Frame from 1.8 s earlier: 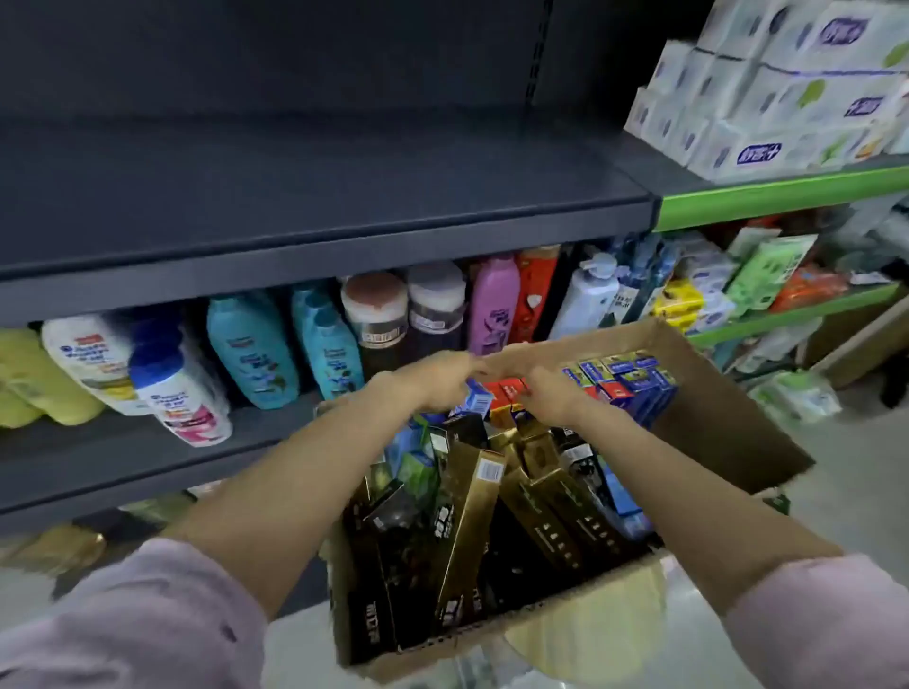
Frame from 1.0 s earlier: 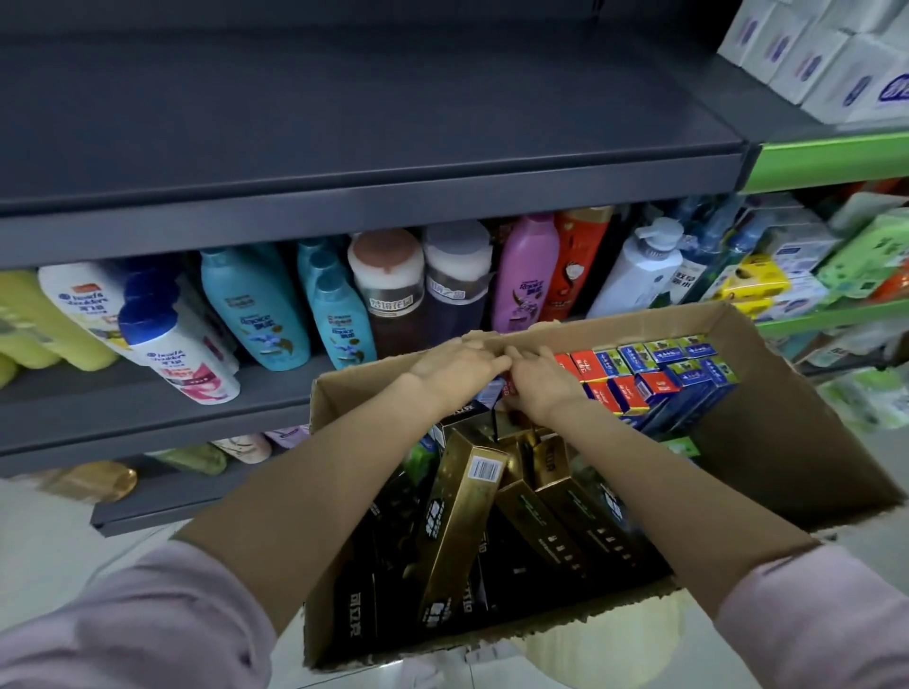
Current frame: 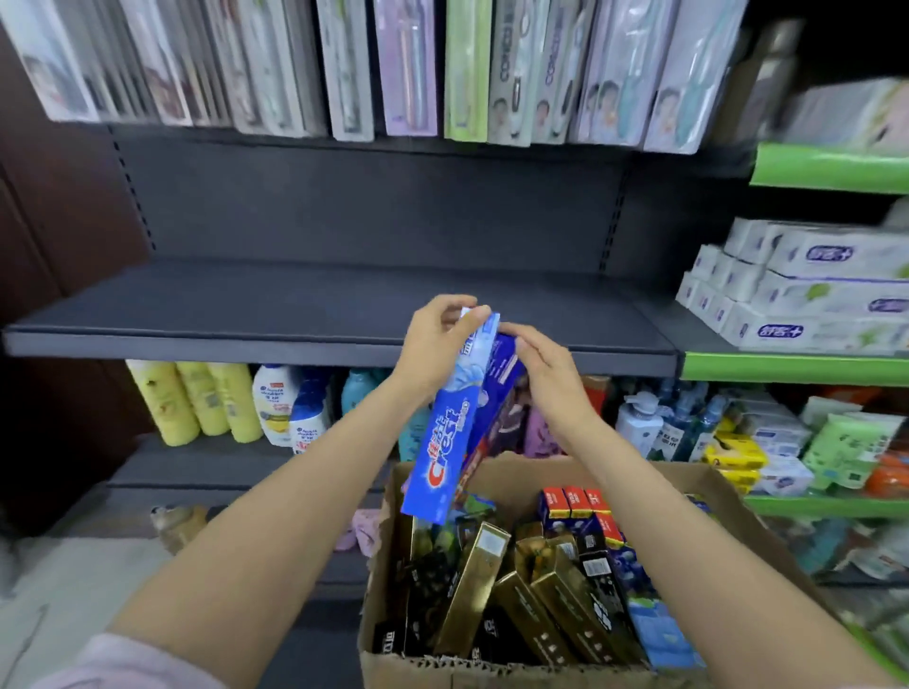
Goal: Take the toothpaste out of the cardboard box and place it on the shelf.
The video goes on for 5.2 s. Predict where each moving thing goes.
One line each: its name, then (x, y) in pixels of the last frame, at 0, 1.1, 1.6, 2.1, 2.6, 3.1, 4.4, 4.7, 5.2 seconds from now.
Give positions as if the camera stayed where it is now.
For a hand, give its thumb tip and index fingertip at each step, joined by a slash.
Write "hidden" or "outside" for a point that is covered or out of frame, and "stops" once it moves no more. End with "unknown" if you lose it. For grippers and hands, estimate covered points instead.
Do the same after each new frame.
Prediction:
light blue Crest toothpaste box: (450, 419) (269, 277) (261, 263) (255, 250) (250, 252) (247, 231) (318, 260) (302, 252) (300, 252)
red and blue toothpaste box: (491, 398) (153, 219) (164, 209) (175, 216) (187, 241) (134, 223) (213, 256) (203, 250) (203, 247)
left hand: (484, 309)/(478, 305) (182, 208)/(166, 216) (191, 234)/(169, 177) (177, 231)/(176, 203) (187, 249)/(186, 224) (200, 223)/(211, 227) (220, 254)/(232, 225) (221, 245)/(226, 235) (335, 300)/(335, 307)
right hand: (518, 342)/(489, 331) (239, 196)/(257, 211) (219, 194)/(241, 212) (216, 173)/(236, 184) (194, 191)/(202, 191) (233, 180)/(230, 180) (294, 253)/(284, 228) (276, 244)/(277, 232) (374, 310)/(368, 313)

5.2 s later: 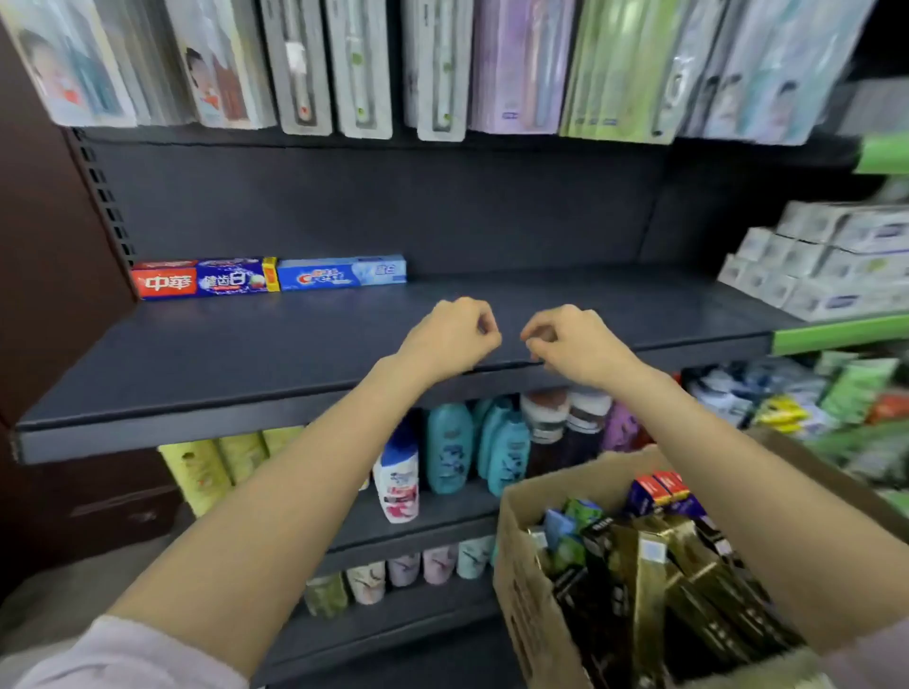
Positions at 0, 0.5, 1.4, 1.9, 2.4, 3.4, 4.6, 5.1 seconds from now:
black toothpaste box: hidden hidden (602, 513) (632, 456) (550, 423) (144, 303) (90, 271) (237, 276)
red and blue toothpaste box: (646, 493) (646, 493) (625, 498) (665, 444) (621, 347) (316, 232) (197, 246) (190, 249)
left hand: (489, 334)/(491, 342) (637, 481)/(625, 480) (613, 463)/(600, 461) (653, 370)/(624, 379) (602, 282)/(594, 304) (282, 281)/(242, 234) (197, 283)/(179, 221) (285, 259)/(260, 200)
right hand: (530, 339)/(517, 342) (715, 497)/(701, 494) (638, 501)/(639, 475) (689, 363)/(662, 369) (616, 243)/(589, 266) (326, 237)/(314, 200) (203, 253)/(192, 236) (274, 229)/(270, 230)

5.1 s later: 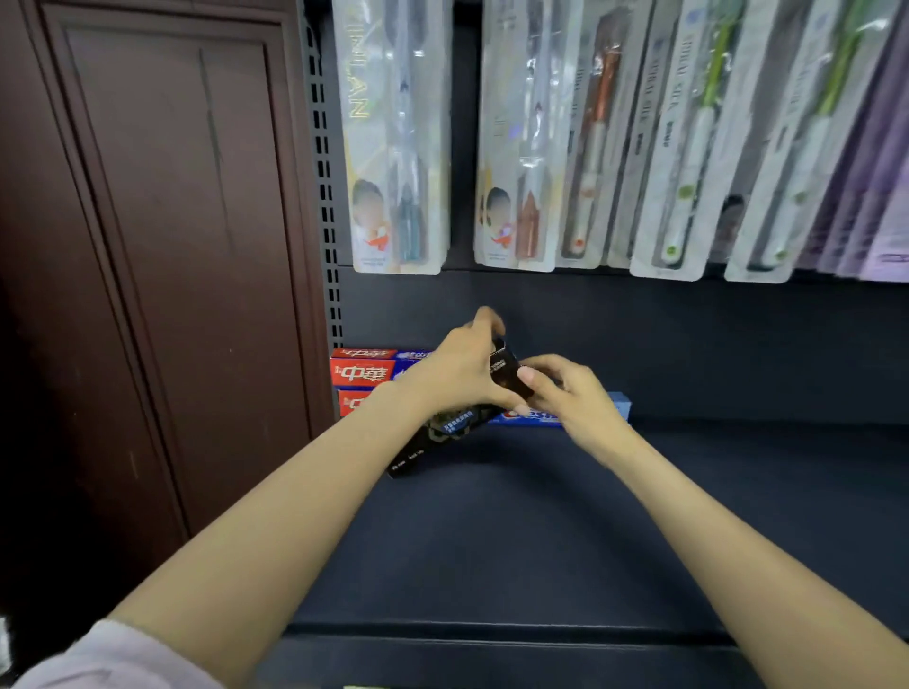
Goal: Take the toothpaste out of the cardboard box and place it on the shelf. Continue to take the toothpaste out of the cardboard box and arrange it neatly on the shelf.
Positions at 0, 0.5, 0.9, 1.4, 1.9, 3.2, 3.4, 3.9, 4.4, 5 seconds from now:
black toothpaste box: (457, 415) (597, 383) (681, 371) (698, 394) (700, 405) (709, 409) stops
left hand: (532, 411)/(501, 334) (615, 406)/(593, 348) (614, 389)/(603, 350) (599, 411)/(601, 386) (620, 413)/(612, 386) outside outside outside outside outside
right hand: (519, 371)/(511, 370) (632, 387)/(634, 315) (725, 380)/(715, 335) (746, 390)/(728, 352) (712, 414)/(697, 375) outside outside outside outside outside

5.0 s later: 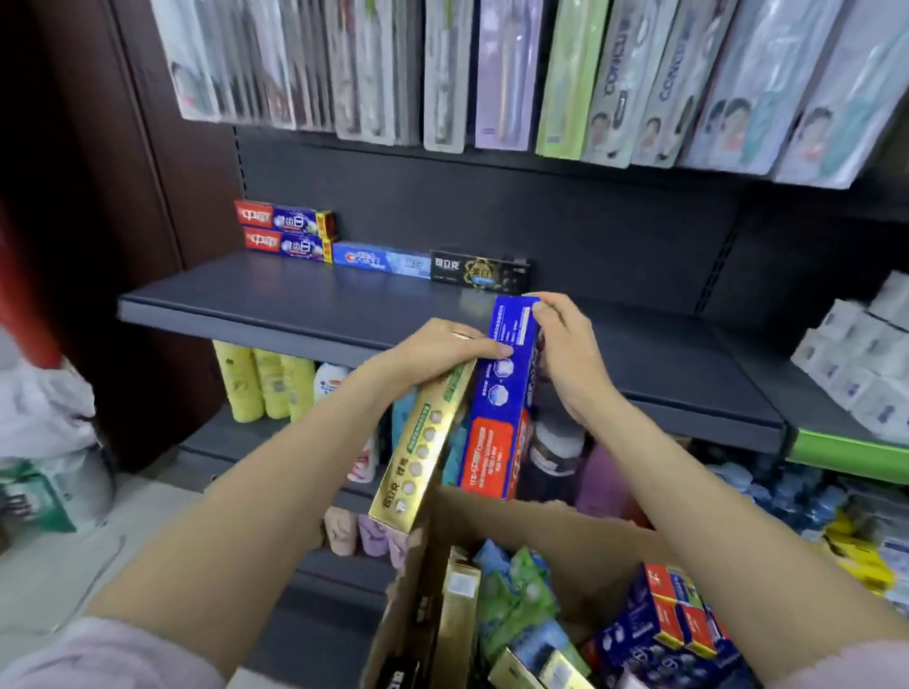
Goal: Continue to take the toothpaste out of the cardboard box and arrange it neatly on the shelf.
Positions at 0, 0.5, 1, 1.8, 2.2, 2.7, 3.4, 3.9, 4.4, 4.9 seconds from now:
gold toothpaste box: (423, 443) (280, 314) (183, 227) (139, 208) (167, 215) (208, 216) (397, 231) (470, 269) (466, 268) (476, 276)
red and blue toothpaste box: (501, 398) (334, 289) (293, 236) (264, 234) (267, 241) stops
left hand: (512, 351)/(500, 359) (333, 302)/(317, 267) (289, 236)/(291, 209) (208, 222)/(224, 195) (222, 240)/(233, 200) (253, 247)/(259, 183) (371, 261)/(377, 218) (449, 282)/(455, 240) (450, 263)/(461, 246) (549, 400)/(546, 402)
right hand: (534, 302)/(523, 304) (377, 215)/(388, 225) (300, 247)/(319, 224) (276, 227)/(289, 215) (237, 213)/(234, 212) (259, 206)/(258, 200) (403, 230)/(442, 229) (488, 270)/(494, 244) (485, 278)/(492, 261) (575, 409)/(568, 405)

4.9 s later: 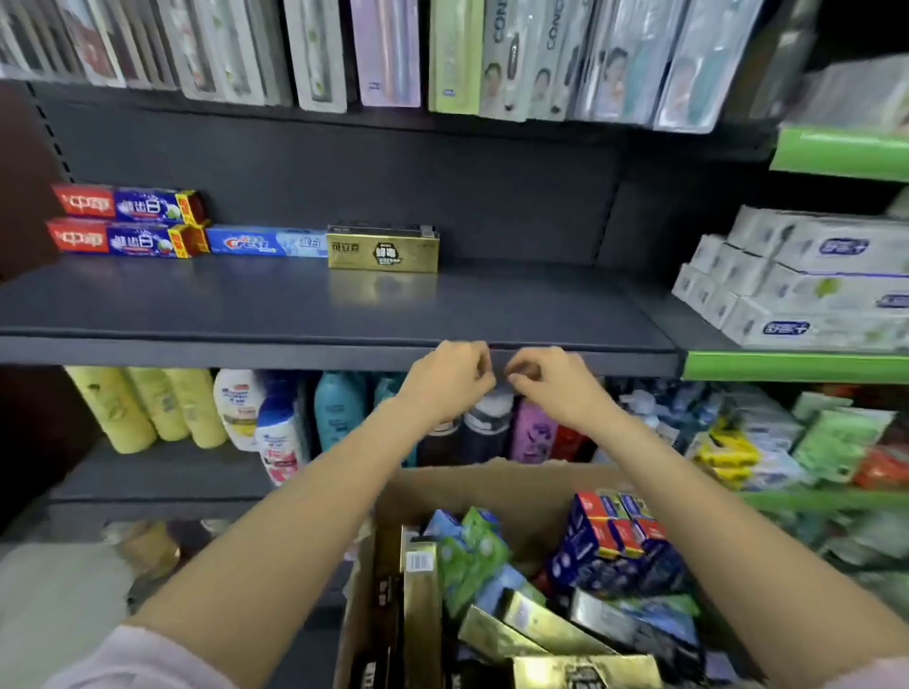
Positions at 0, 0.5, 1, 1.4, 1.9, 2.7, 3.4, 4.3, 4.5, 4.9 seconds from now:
red and blue toothpaste box: hidden (606, 544) (596, 549) (591, 545) (602, 541) (578, 464) (167, 247) (106, 195) (33, 176) outside
red and blue toothpaste box: hidden (584, 531) (575, 528) (562, 527) (558, 549) (528, 464) (218, 299) (110, 264) (64, 252) (23, 241)
left hand: (486, 371)/(483, 374) (550, 508)/(549, 508) (593, 559)/(570, 503) (559, 531)/(560, 496) (538, 528)/(543, 493) (522, 362)/(516, 358) (221, 172)/(224, 208) (121, 169)/(130, 197) (80, 155)/(96, 182) (28, 147)/(43, 174)
right hand: (512, 376)/(504, 373) (620, 527)/(607, 503) (619, 551)/(609, 506) (586, 555)/(587, 514) (599, 532)/(608, 497) (548, 375)/(538, 381) (193, 249)/(203, 247) (147, 189)/(177, 209) (84, 172)/(113, 199) (28, 185)/(62, 189)

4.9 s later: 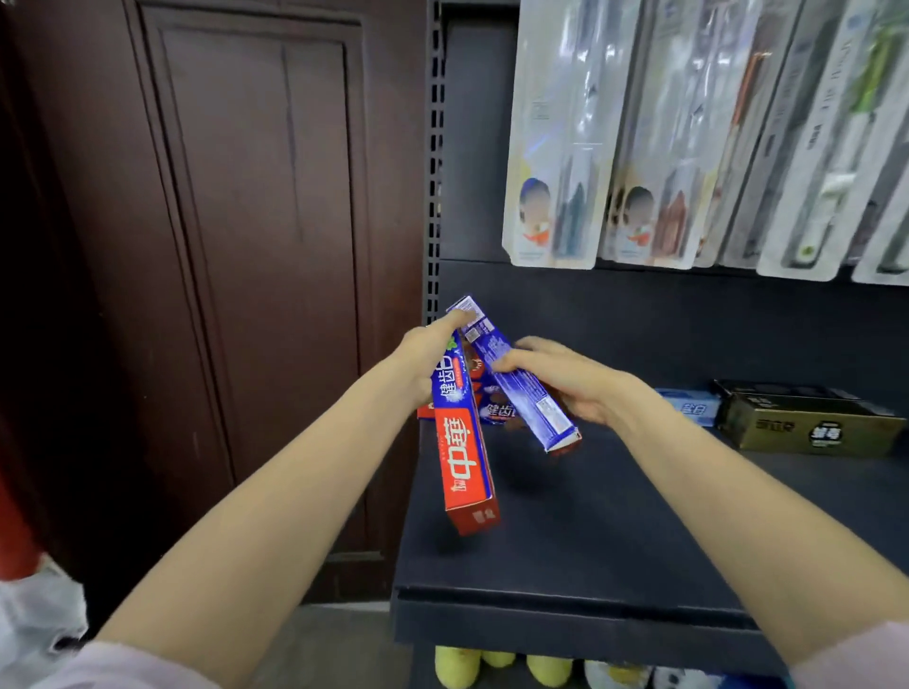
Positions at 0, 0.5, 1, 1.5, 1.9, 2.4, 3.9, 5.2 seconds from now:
red and blue toothpaste box: (514, 375) (485, 358) (478, 326) (470, 368) (477, 367) (499, 379) (499, 379) hidden
red and blue toothpaste box: (460, 429) (441, 406) (408, 428) (404, 411) (424, 401) (465, 383) (492, 370) hidden
left hand: (480, 318)/(472, 344) (432, 297)/(436, 325) (485, 338)/(459, 351) (486, 363)/(471, 346) (467, 302)/(453, 306) (441, 275)/(443, 286) (496, 412)/(507, 358) outside
right hand: (488, 365)/(495, 362) (474, 350)/(483, 346) (495, 320)/(501, 321) (491, 366)/(486, 321) (496, 364)/(501, 333) (455, 355)/(449, 376) (536, 431)/(541, 384) outside

